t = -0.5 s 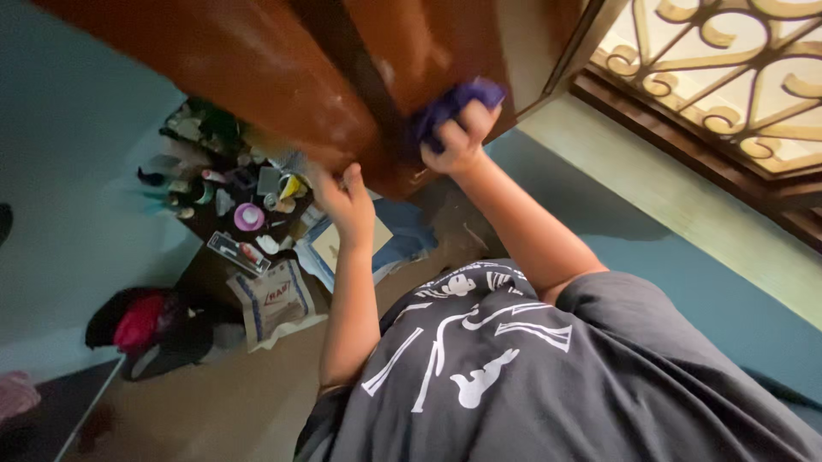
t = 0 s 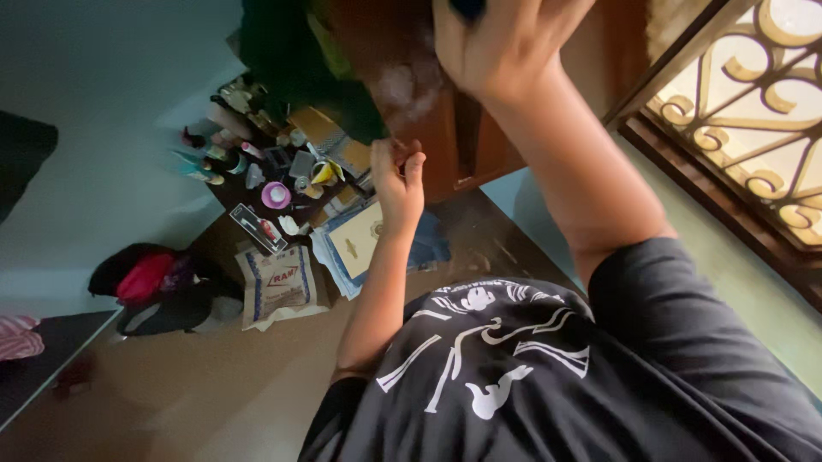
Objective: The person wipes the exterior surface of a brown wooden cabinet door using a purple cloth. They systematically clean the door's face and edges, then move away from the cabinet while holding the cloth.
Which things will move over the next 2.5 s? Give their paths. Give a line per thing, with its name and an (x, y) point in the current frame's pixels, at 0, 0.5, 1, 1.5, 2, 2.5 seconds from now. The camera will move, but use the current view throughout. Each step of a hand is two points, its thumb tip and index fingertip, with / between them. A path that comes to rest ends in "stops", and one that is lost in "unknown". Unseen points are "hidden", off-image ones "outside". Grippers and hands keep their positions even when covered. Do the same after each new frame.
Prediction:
purple cloth: (485, 84) (419, 29) (454, 179) (553, 150) (602, 131) (444, 214)
brown wooden cabinet door: (443, 96) (469, 101) (453, 107) (440, 92) (420, 76) (449, 118)
left hand: (424, 148)/(407, 155) (385, 181)/(403, 149) (395, 173)/(394, 138) (404, 155)/(381, 132) (400, 166)/(373, 145) (411, 153)/(388, 135)

